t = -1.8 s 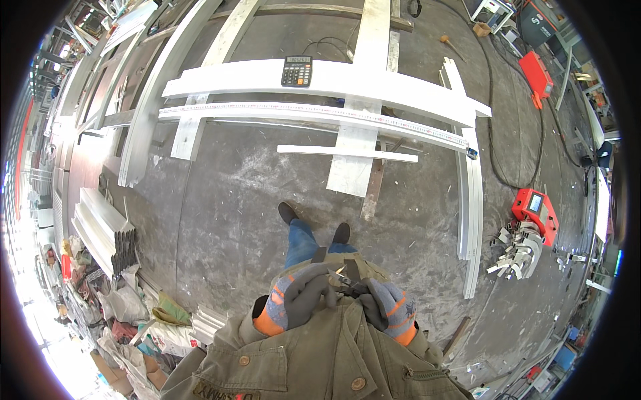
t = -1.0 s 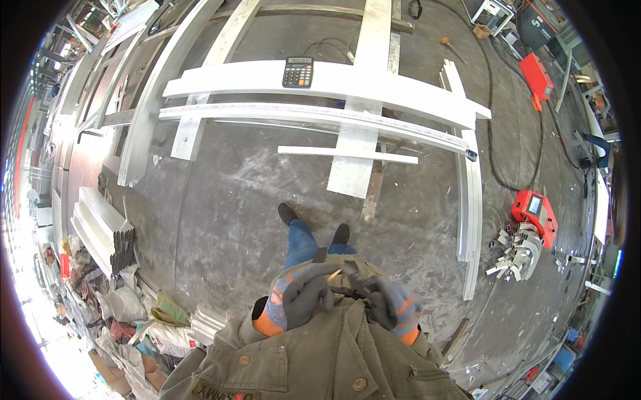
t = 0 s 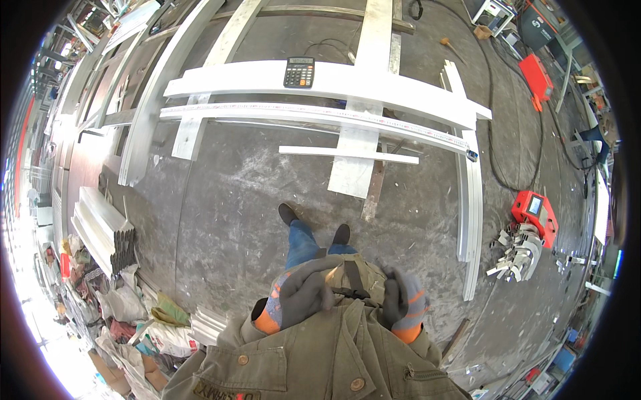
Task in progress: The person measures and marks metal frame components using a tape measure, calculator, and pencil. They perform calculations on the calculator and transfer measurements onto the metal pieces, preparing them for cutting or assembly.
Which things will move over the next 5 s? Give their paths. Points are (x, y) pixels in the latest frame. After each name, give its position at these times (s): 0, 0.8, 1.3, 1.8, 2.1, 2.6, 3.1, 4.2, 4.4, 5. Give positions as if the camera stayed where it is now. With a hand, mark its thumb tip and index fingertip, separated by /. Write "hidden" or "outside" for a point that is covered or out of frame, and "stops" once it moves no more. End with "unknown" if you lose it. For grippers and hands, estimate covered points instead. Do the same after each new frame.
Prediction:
wooden pencil: (332, 275) (322, 261) (342, 214) (294, 193) (327, 198) (340, 199) (332, 203) stops
black utility knife: (384, 270) (402, 248) (372, 232) (341, 185) (349, 236) (353, 218) (345, 213) (343, 212) (344, 211) (349, 213)
left hand: (321, 277)/(338, 265) (314, 267)/(322, 261) (341, 220)/(345, 209) (299, 193)/(303, 191) (331, 200)/(330, 196) (346, 203)/(346, 195) (335, 206)/(338, 198) (336, 206)/(342, 201) stops
right hand: (379, 289)/(378, 278) (405, 258)/(401, 254) (371, 236)/(367, 231) (349, 197)/(347, 186) (346, 244)/(347, 237) (352, 225)/(351, 221) (344, 223)/(346, 218) (345, 222)/(348, 218) (345, 222)/(348, 217) (350, 220)/(348, 218)

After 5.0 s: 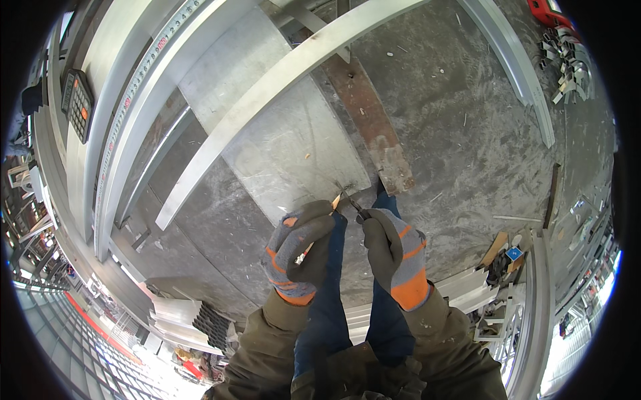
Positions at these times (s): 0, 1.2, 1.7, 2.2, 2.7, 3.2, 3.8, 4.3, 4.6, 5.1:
left hand: (324, 227)/(328, 219) (321, 222)/(319, 215) (323, 225)/(321, 215) (326, 223)/(323, 215) (325, 224)/(320, 216) (326, 219)/(315, 211) (327, 216)/(315, 210) (325, 221)/(313, 212) (325, 228)/(306, 205) (323, 224)/(319, 217)

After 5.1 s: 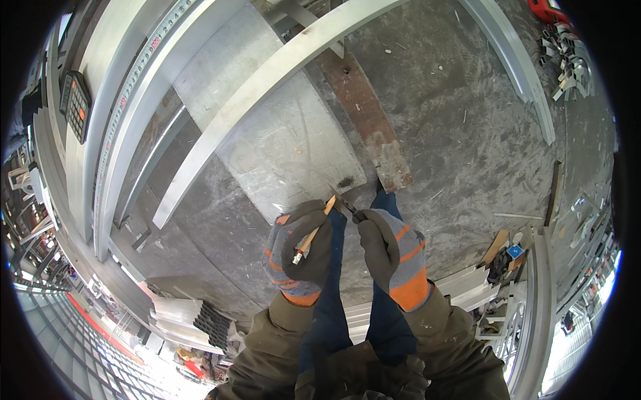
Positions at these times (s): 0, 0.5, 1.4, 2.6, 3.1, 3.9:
wooden pencil: (314, 231) (302, 232) hidden (394, 264) (417, 241) (392, 289)
black utility knife: (352, 209) (374, 205) (438, 259) (418, 19) hidden hidden
left hand: (319, 221)/(315, 214) (309, 225)/(300, 214) (333, 243)/(323, 241) (387, 259)/(402, 251) (421, 224)/(432, 209) (424, 287)/(428, 281)
right hand: (370, 224)/(364, 214) (385, 222)/(380, 213) (439, 265)/(423, 261) (434, 27)/(425, 25) outside outside

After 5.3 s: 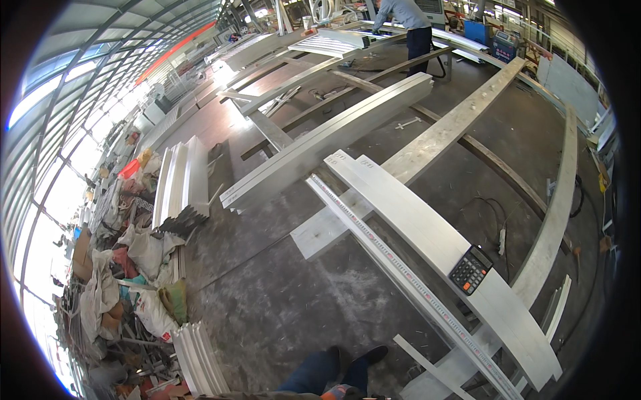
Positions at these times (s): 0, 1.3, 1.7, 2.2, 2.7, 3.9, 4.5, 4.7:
wooden pencil: hidden (482, 351) (500, 283) hidden hidden (349, 282) (319, 354) (327, 378)
black calculator with orange keys: (470, 270) (470, 270) (470, 270) (469, 274) (300, 270) (309, 261) (309, 315) (316, 342)
left hand: (356, 387)/(359, 386) (409, 292)/(410, 289) (403, 315)/(412, 311) (341, 342)/(346, 335) (274, 260)/(288, 261) (300, 251)/(308, 253) (328, 292)/(343, 301) (343, 327)/(353, 334)
right hand: (402, 342)/(398, 341) (484, 336)/(485, 332) (495, 280)/(501, 272) (500, 282)/(501, 278) (324, 279)/(335, 263) (337, 272)/(343, 268) (327, 340)/(334, 339) (333, 369)/(339, 369)

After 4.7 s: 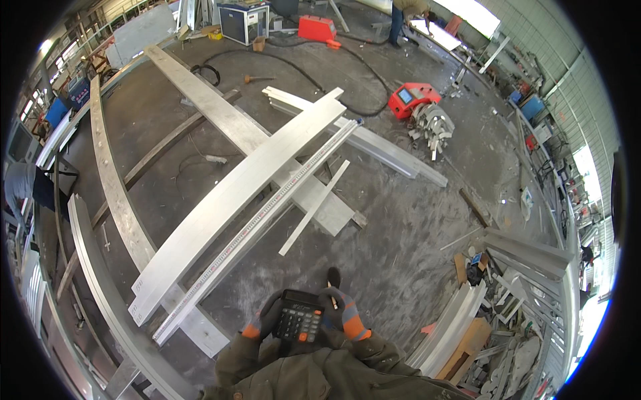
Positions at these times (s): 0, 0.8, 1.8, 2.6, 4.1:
wooden pencil: (333, 298) (395, 183) (349, 137) hidden (174, 329)
black calculator with orange keys: (299, 317) (374, 209) (384, 217) (359, 320) (182, 398)
left hand: (282, 299)/(288, 290) (348, 204)/(354, 202) (369, 211)/(369, 206) (350, 341)/(341, 334) outside/(179, 396)
right hand: (322, 296)/(321, 292) (386, 179)/(380, 183) (340, 142)/(345, 134) (317, 230)/(313, 235) (180, 339)/(170, 333)

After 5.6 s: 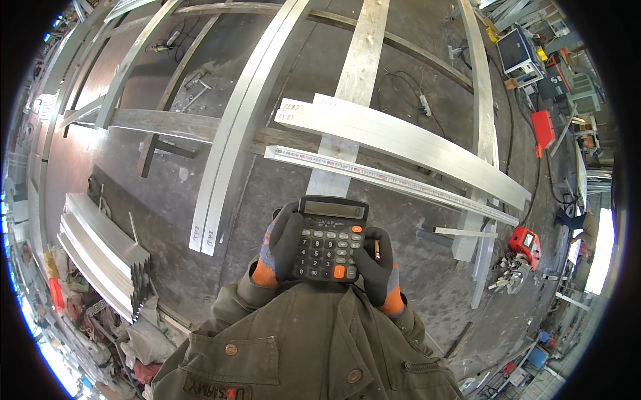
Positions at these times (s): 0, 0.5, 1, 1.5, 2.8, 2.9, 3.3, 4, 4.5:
wooden pencil: (377, 248) (381, 252) (375, 281) (372, 282) (369, 281) (369, 281) (367, 277) (538, 391) hidden
black calculator with orange keys: (329, 240) (329, 242) (332, 237) (333, 238) (333, 238) (333, 237) (330, 238) (355, 259) (436, 304)
left hand: (298, 218)/(315, 207) (305, 233)/(316, 216) (309, 225)/(321, 214) (302, 215)/(325, 210) (305, 216)/(325, 210) (304, 217)/(325, 209) (298, 217)/(327, 209) (348, 229)/(367, 236) (450, 282)/(444, 289)
right hand: (360, 250)/(359, 234) (367, 252)/(365, 238) (365, 274)/(356, 264) (355, 279)/(350, 269) (350, 279)/(347, 270) (349, 278)/(347, 269) (350, 277)/(348, 264) unknown

